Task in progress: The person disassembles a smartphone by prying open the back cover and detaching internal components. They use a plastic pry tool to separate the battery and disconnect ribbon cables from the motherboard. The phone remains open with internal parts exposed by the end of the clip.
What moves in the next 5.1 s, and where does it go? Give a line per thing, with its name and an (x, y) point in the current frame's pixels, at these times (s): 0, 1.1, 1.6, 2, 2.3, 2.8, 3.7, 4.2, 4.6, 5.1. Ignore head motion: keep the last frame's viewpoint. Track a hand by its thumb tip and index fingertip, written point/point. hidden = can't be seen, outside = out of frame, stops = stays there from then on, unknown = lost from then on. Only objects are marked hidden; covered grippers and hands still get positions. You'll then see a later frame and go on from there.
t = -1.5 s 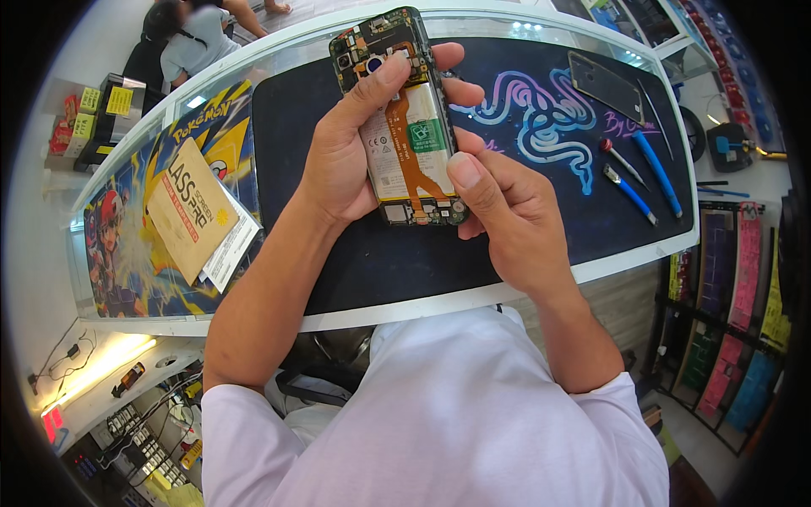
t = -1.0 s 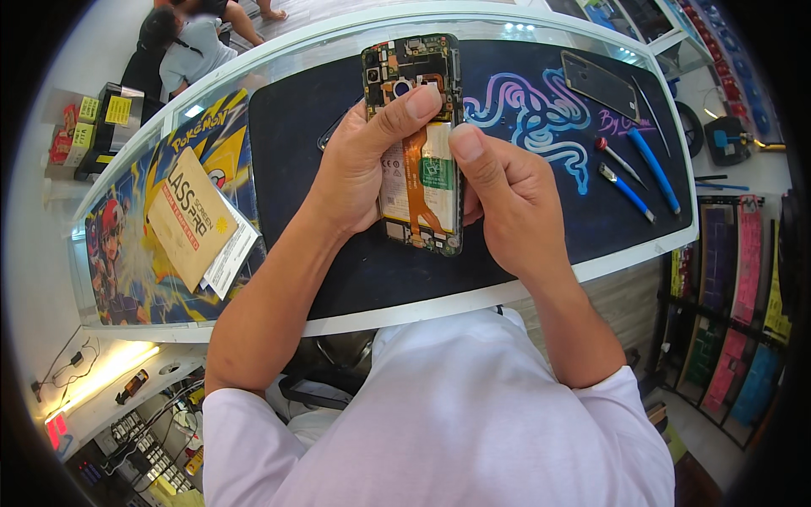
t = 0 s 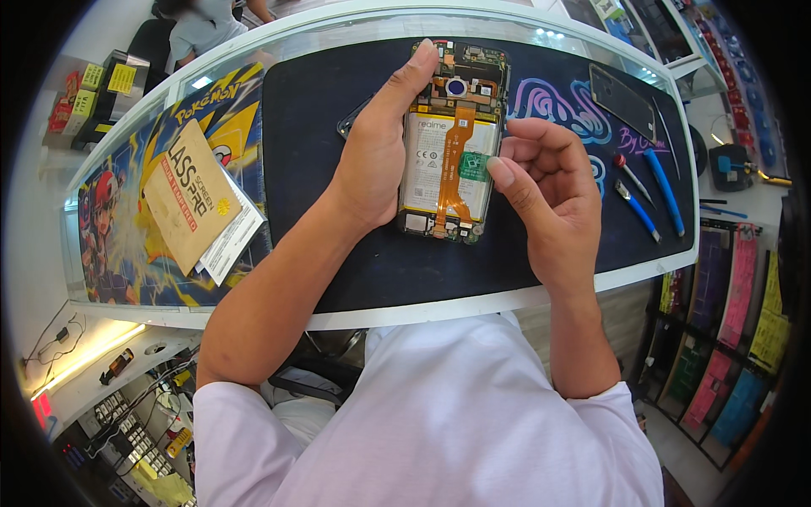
opened smartphone with exposed battery: (454, 139) (442, 127) (443, 126) (444, 128) (444, 128) (451, 132) (451, 128) (452, 133) stops
left hand: (415, 47)/(480, 69) (401, 36)/(499, 63) (392, 32)/(500, 61) (390, 36)/(490, 53) (387, 42)/(472, 61) (404, 38)/(491, 64) (409, 40)/(500, 60) (401, 44)/(503, 70) (379, 37)/(499, 66) (382, 43)/(501, 71)
right hand: (496, 166)/(510, 124) (503, 161)/(503, 136) (514, 151)/(516, 117) (503, 138)/(511, 92) (498, 120)/(506, 70) (507, 106)/(499, 60) (508, 105)/(513, 60) (522, 104)/(514, 59) (533, 108)/(516, 60) (541, 105)/(505, 69)

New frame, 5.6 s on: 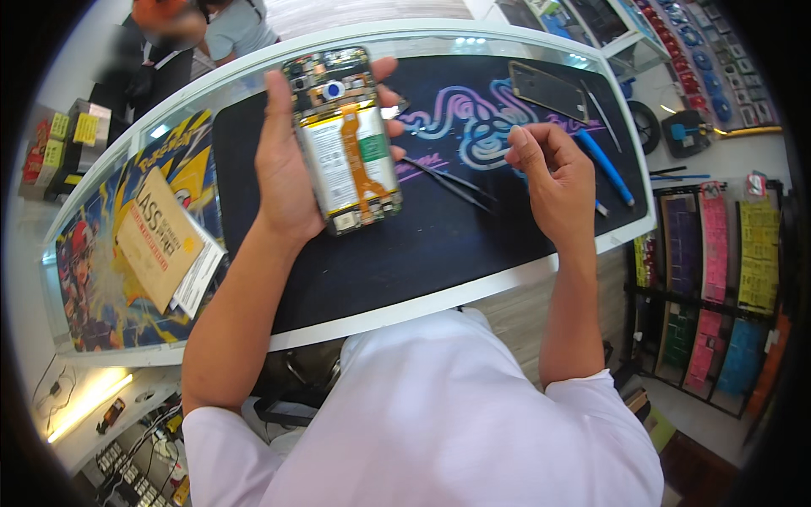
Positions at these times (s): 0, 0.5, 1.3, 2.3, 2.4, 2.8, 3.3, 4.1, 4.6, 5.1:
opened smartphone with exposed battery: (345, 142) (343, 143) (364, 146) (369, 153) (372, 155) (363, 149) stops
thin metal pry tool: (603, 117) (603, 117) hidden (454, 124) (450, 125) (443, 122) (443, 125) (442, 126) (438, 126) (447, 125)
left hand: (259, 75)/(386, 70) (265, 74)/(384, 71) (293, 74)/(411, 81) (302, 73)/(419, 84) (303, 72)/(421, 85) (293, 72)/(413, 79) (288, 76)/(409, 74) (281, 83)/(404, 71) (281, 88)/(404, 72) (280, 77)/(418, 80)
right hand: (517, 131)/(512, 135) (617, 160)/(616, 156) (578, 84)/(565, 76) (415, 122)/(428, 119) (412, 124)/(425, 125) (417, 120)/(416, 110) (414, 124)/(419, 122) (412, 122)/(419, 127) (410, 122)/(423, 132) (405, 121)/(409, 130)

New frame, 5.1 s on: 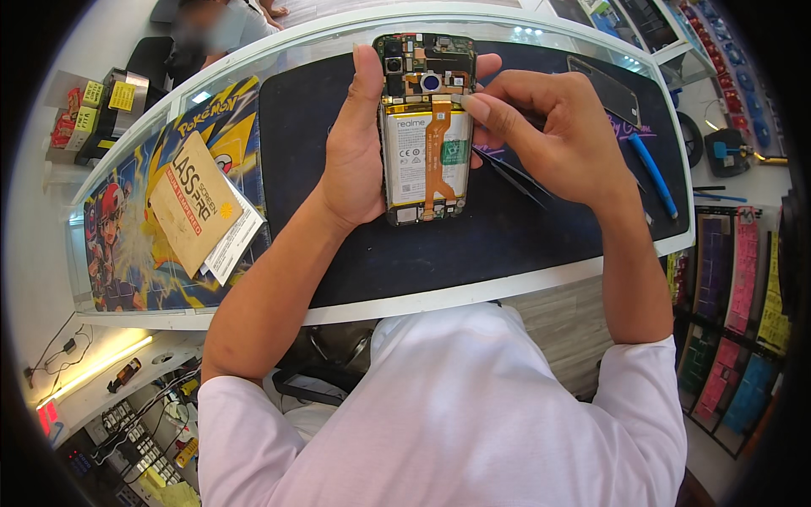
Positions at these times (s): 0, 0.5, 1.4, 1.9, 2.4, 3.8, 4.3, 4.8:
thin metal pry tool: (513, 112) (500, 128) (518, 138) (522, 170) hidden hidden hidden hidden
left hand: (343, 43)/(483, 62) (334, 41)/(465, 46) (352, 84)/(476, 52) (360, 91)/(484, 60) (377, 88)/(478, 58) (375, 39)/(490, 55) (373, 41)/(483, 58) (377, 48)/(470, 81)
right hand: (470, 102)/(472, 113) (472, 133)/(463, 112) (448, 146)/(480, 92) (450, 174)/(477, 103) (451, 145)/(488, 92) (482, 167)/(474, 152) (466, 155)/(449, 105) (466, 158)/(468, 68)

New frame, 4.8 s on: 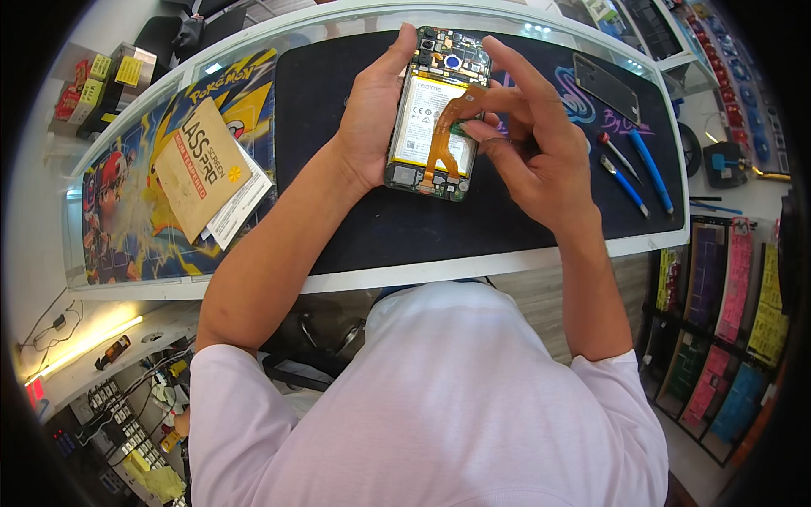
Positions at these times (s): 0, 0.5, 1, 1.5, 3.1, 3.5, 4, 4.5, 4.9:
opened smartphone with exposed battery: (438, 114) (443, 122) (442, 118) (444, 120) (462, 144) (448, 104) stops
thin metal pry tool: hidden hidden hidden hidden hidden hidden hidden (526, 127) (511, 120)
left hand: (400, 27)/(485, 63) (411, 34)/(497, 65) (440, 36)/(493, 67) (448, 44)/(495, 73) (475, 105)/(496, 119) (462, 74)/(478, 44) (450, 65)/(479, 38) (440, 58)/(490, 45) (441, 60)/(489, 47)
right hand: (477, 132)/(486, 48) (476, 129)/(490, 76) (478, 138)/(482, 101) (487, 147)/(464, 119) (519, 172)/(511, 154) (464, 147)/(506, 133) (484, 122)/(494, 129) (492, 116)/(500, 139) (475, 124)/(501, 148)

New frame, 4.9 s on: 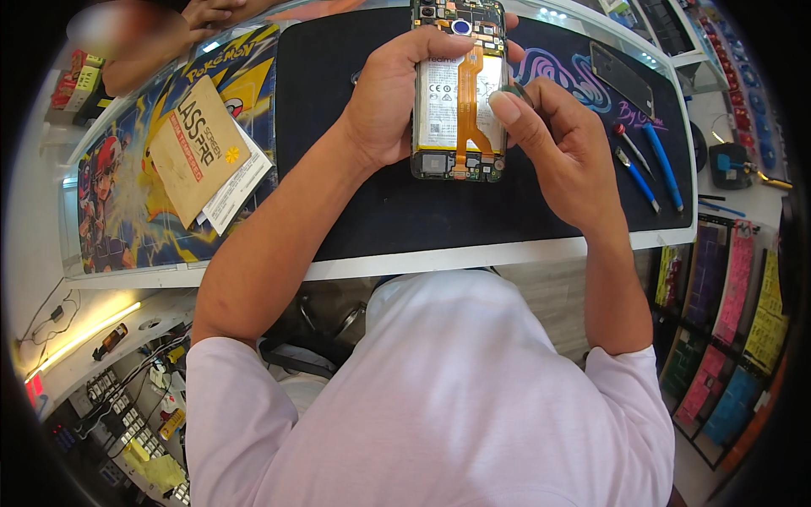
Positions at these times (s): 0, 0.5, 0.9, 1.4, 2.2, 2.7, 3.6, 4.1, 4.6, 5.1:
opened smartphone with exposed battery: (459, 86) (458, 90) (458, 90) (460, 94) (453, 87) (449, 84) (463, 78) (433, 64) (442, 69) (446, 72)
thin metal pry tool: (532, 104) (539, 117) (533, 111) (545, 92) (526, 128) (554, 124) (558, 92) (542, 146) (549, 105) (547, 114)
left hand: (460, 37)/(509, 28) (453, 41)/(496, 22) (451, 39)/(493, 20) (445, 35)/(503, 24) (434, 35)/(488, 19) (437, 27)/(481, 16) outside/(501, 14) outside/(475, 8) outside/(488, 10) outside/(494, 19)
right hand: (494, 105)/(520, 133) (486, 104)/(519, 122) (490, 97)/(512, 112) (522, 86)/(506, 90) (535, 75)/(507, 111) (506, 119)/(505, 108) (531, 72)/(519, 88) (506, 127)/(489, 114) (489, 86)/(502, 69) (516, 71)/(503, 85)

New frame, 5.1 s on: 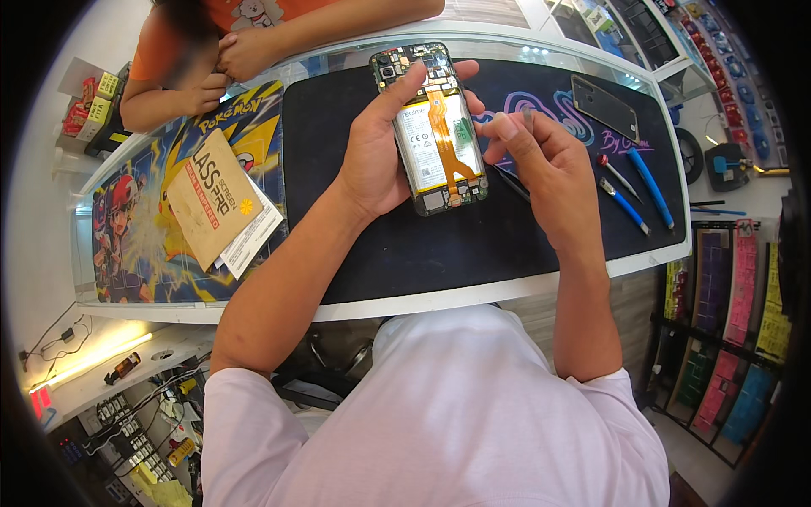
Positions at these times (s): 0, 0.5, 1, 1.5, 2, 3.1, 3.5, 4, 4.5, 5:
thin metal pry tool: (525, 160) (523, 168) (521, 177) (528, 156) (529, 167) (596, 169) (599, 242) (555, 216) (549, 199) (550, 200)
left hand: (405, 59)/(474, 73) (410, 63)/(465, 65) (412, 64)/(469, 73) (412, 67)/(474, 86) (403, 60)/(466, 69) (397, 57)/(464, 70) (395, 59)/(468, 73) (381, 62)/(463, 63) (388, 57)/(467, 62) (389, 56)/(469, 66)
right hand: (495, 124)/(486, 136) (489, 159)/(489, 150) (485, 161)/(473, 130) (485, 167)/(476, 155) (484, 176)/(487, 165) (546, 158)/(542, 143) (568, 233)/(587, 243) (525, 201)/(513, 208) (523, 194)/(512, 175) (513, 191)/(500, 177)

